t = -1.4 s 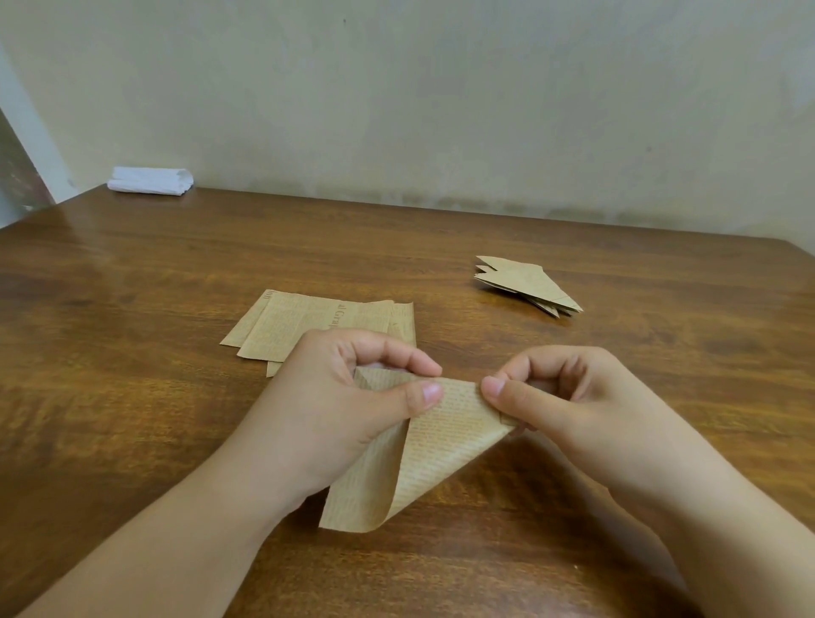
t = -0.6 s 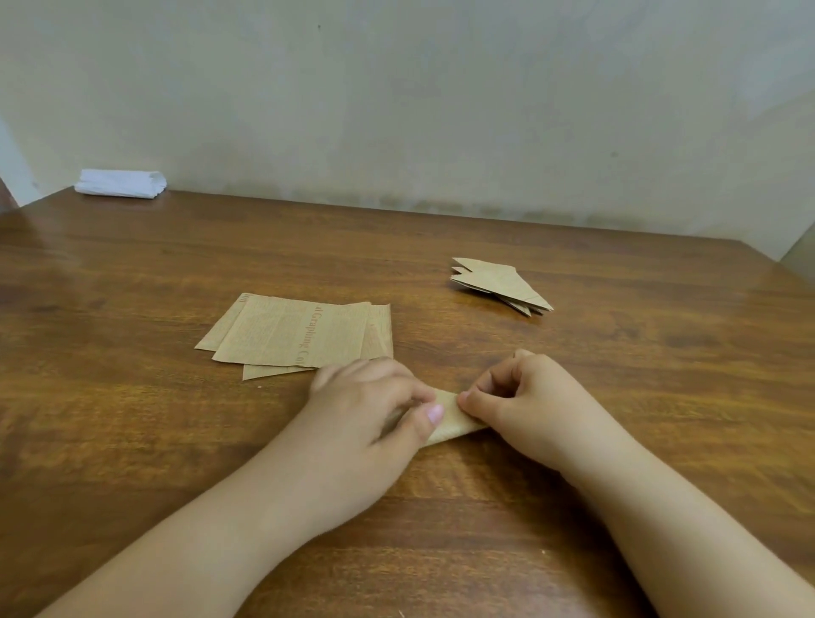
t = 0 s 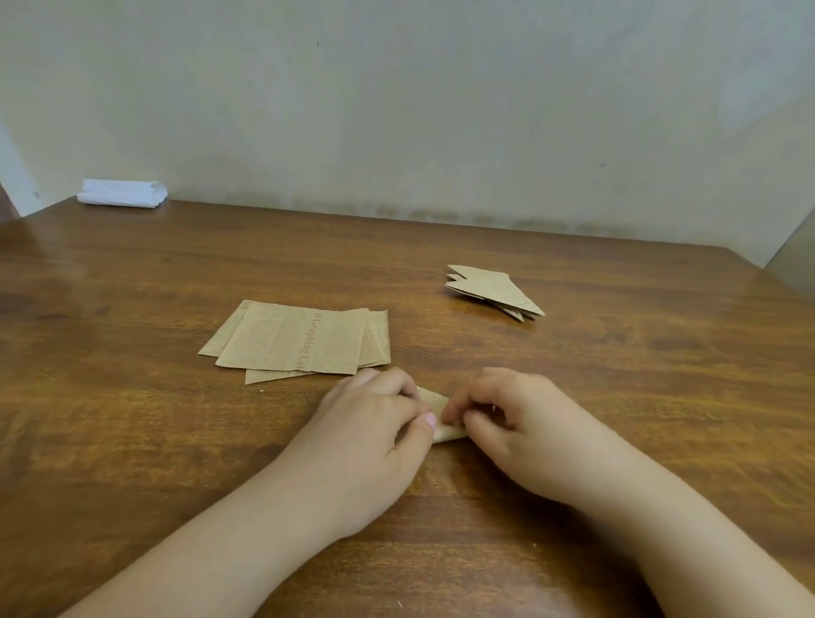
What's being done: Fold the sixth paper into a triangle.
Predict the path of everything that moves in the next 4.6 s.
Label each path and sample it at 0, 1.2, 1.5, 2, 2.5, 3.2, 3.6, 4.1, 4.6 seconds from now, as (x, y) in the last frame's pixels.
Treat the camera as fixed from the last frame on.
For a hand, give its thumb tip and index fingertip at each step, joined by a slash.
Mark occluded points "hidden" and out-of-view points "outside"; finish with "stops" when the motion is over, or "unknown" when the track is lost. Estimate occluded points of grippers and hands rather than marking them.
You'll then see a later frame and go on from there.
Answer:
brown printed paper sheet: (430, 413) (442, 418) (444, 421) (431, 414) (421, 417) (412, 412) (411, 411) (413, 410) (414, 403)
left hand: (440, 399)/(448, 411) (439, 406)/(448, 412) (440, 408)/(441, 436) (464, 422)/(441, 405) (413, 417)/(408, 403) (367, 414)/(370, 420) (393, 414)/(374, 430) (365, 415)/(374, 428) (421, 427)/(401, 431)
right hand: (461, 404)/(436, 417) (500, 408)/(512, 422) (492, 404)/(501, 415) (450, 431)/(466, 445) (449, 432)/(465, 445) (450, 432)/(466, 445) (449, 431)/(466, 442) (450, 430)/(466, 442) (406, 428)/(428, 438)

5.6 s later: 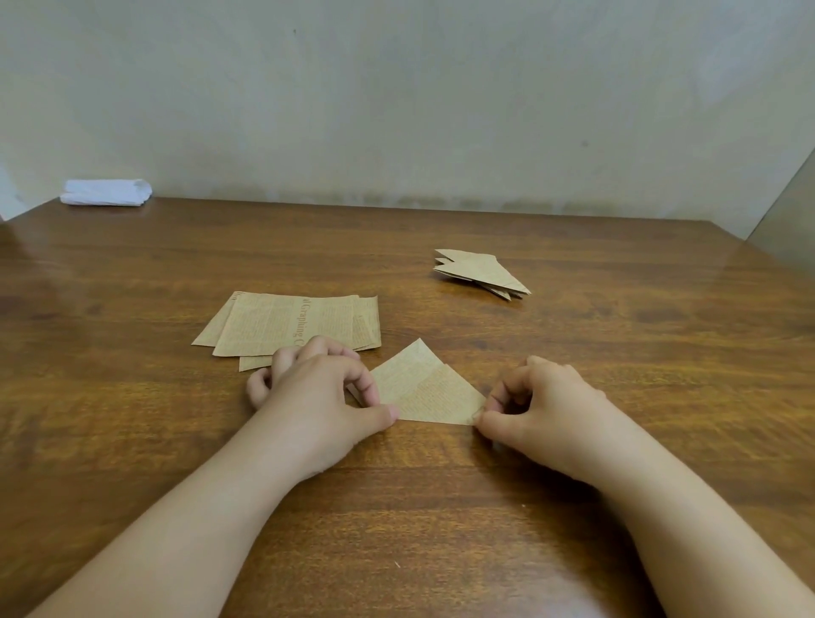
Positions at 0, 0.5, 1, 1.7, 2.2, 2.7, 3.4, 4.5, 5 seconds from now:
brown printed paper sheet: (422, 389) (424, 389) (425, 381) (413, 343) (410, 344) (428, 399) (432, 378) (426, 385) (426, 385)
left hand: (404, 402)/(378, 406) (404, 403)/(379, 405) (404, 394)/(380, 400) (415, 314)/(414, 319) (390, 332)/(385, 329) (378, 366)/(410, 370) (415, 400)/(405, 383) (417, 401)/(406, 350) (416, 400)/(413, 364)
right hand: (466, 413)/(482, 431) (510, 418)/(518, 422) (468, 387)/(480, 379) (452, 292)/(473, 244) (474, 357)/(444, 321) (463, 399)/(438, 391) (443, 390)/(471, 386) (430, 378)/(465, 386) (432, 381)/(467, 390)

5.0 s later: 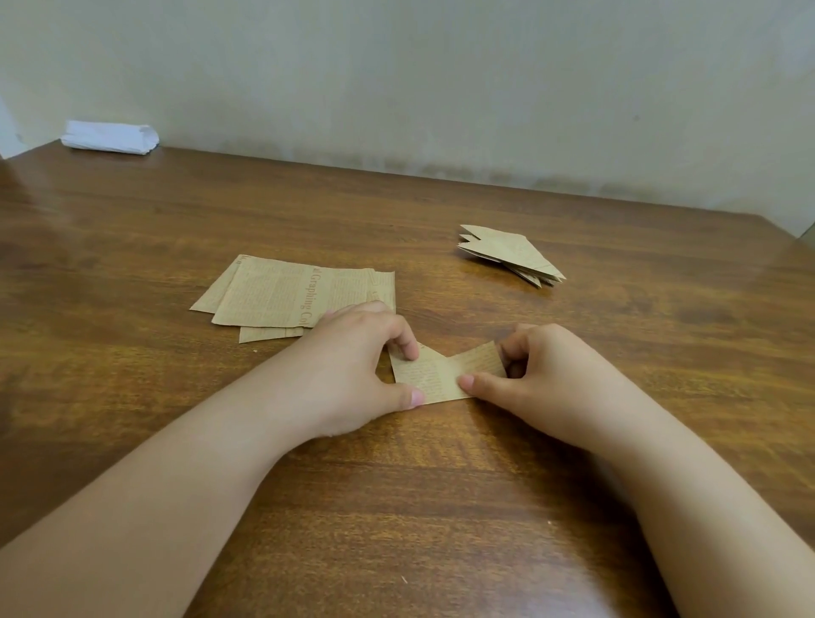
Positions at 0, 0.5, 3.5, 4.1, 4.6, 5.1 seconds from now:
brown printed paper sheet: (446, 375) (447, 374) hidden (492, 339) (467, 358) (466, 365)
left hand: (434, 390)/(433, 350) (435, 386)/(456, 350) unknown

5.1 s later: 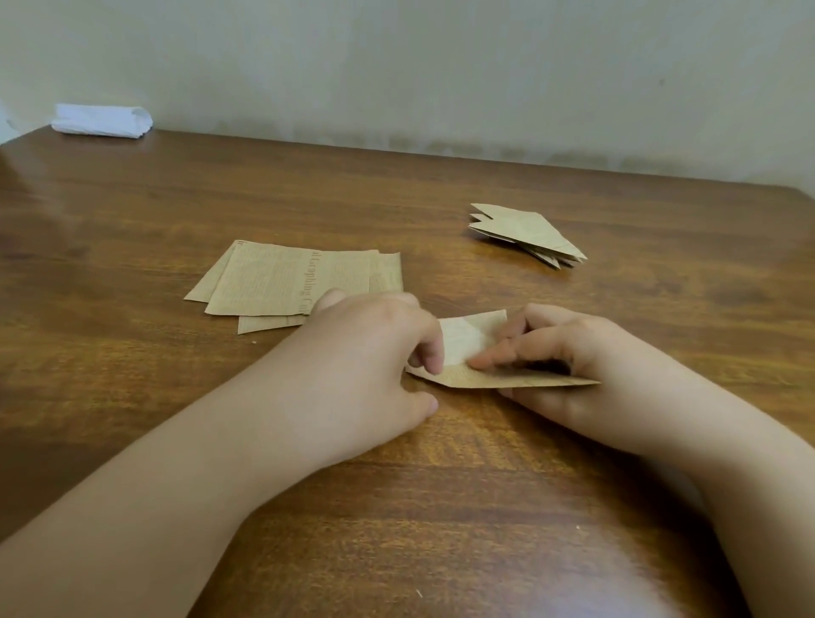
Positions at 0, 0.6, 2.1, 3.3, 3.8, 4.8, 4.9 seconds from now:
brown printed paper sheet: (481, 354) (490, 331) (469, 331) (465, 337) (466, 338) (451, 349) (439, 349)
left hand: (455, 391)/(448, 369) (437, 347)/(426, 366) (431, 347)/(425, 356) (424, 355)/(430, 362) (434, 367)/(427, 363) (437, 362)/(465, 348) (437, 361)/(458, 350)
right hand: (496, 394)/(459, 367) (475, 353)/(483, 344) (464, 334)/(493, 342) (441, 357)/(444, 330) (444, 359)/(443, 328) (428, 364)/(445, 375) (412, 358)/(430, 374)

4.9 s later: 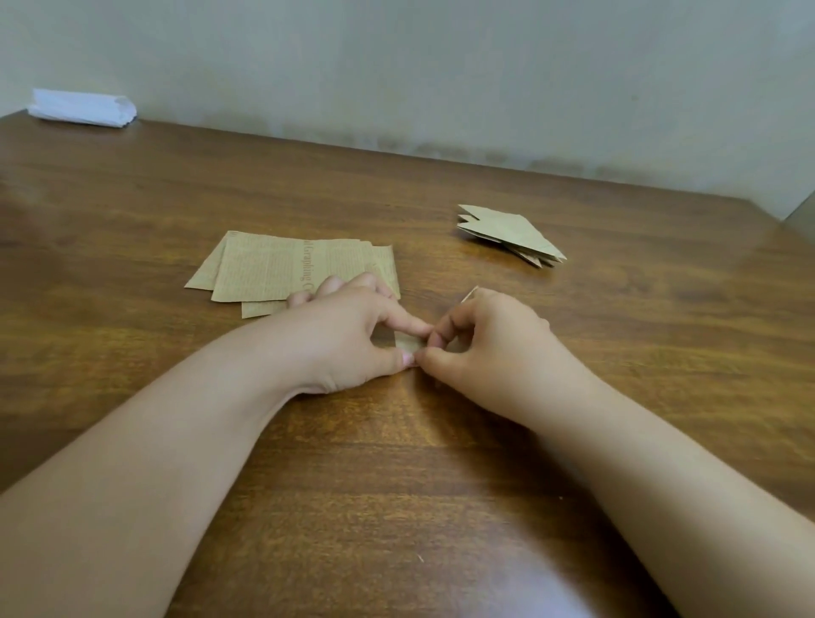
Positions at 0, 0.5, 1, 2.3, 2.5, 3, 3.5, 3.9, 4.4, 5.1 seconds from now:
brown printed paper sheet: (433, 339) (457, 337) (462, 339) (452, 346) (450, 343) (445, 347) (456, 346) (461, 346) (454, 348) (480, 264)
left hand: (431, 350)/(451, 339) (426, 348)/(455, 321) (428, 350)/(463, 324) (432, 351)/(460, 345) (430, 353)/(461, 346) (429, 355)/(458, 349) (426, 352)/(463, 338) (427, 353)/(464, 341) (426, 356)/(453, 301) (495, 313)/(480, 287)
right hand: (407, 348)/(424, 362) (469, 295)/(489, 325) (465, 333)/(502, 352) (445, 359)/(435, 345) (452, 386)/(418, 376) (429, 352)/(446, 372) (465, 353)/(485, 386) (492, 357)/(504, 391) (451, 375)/(434, 336) (506, 274)/(491, 276)

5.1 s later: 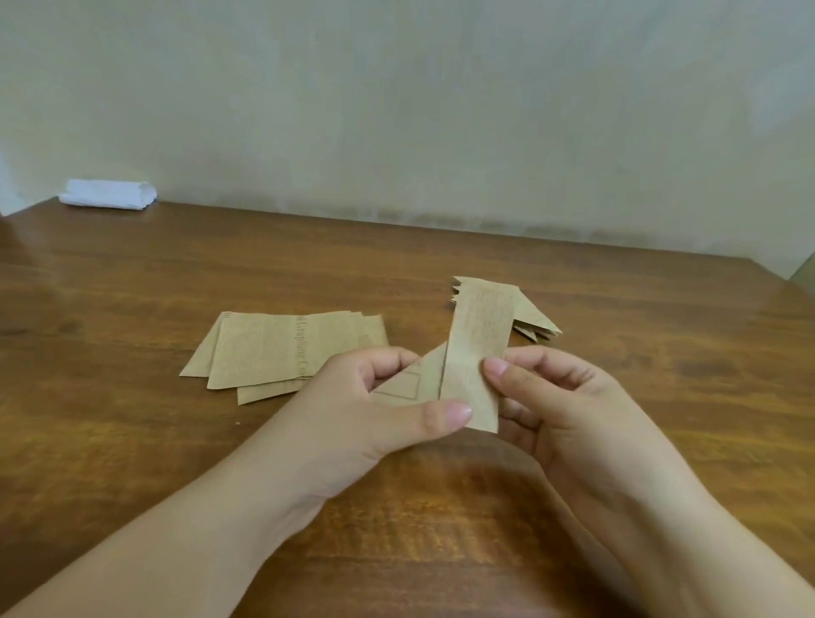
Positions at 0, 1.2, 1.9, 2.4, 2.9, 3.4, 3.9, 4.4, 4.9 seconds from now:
brown printed paper sheet: (461, 363) (429, 363) (411, 364) (423, 313) (416, 340) (393, 344) (395, 368) (409, 342) (404, 389)
left hand: (476, 418)/(464, 384) (438, 358)/(438, 340) (388, 344)/(386, 322) (436, 360)/(440, 353) (458, 385)/(465, 366) (454, 392)/(468, 368) (452, 386)/(450, 354) (422, 357)/(434, 355) (455, 413)/(445, 381)
right hand: (487, 377)/(474, 373) (488, 388)/(488, 372) (457, 439)/(455, 417) (460, 395)/(447, 398) (451, 405)/(477, 391) (457, 411)/(446, 387) (454, 403)/(445, 392) (446, 403)/(444, 424) (439, 426)/(480, 463)

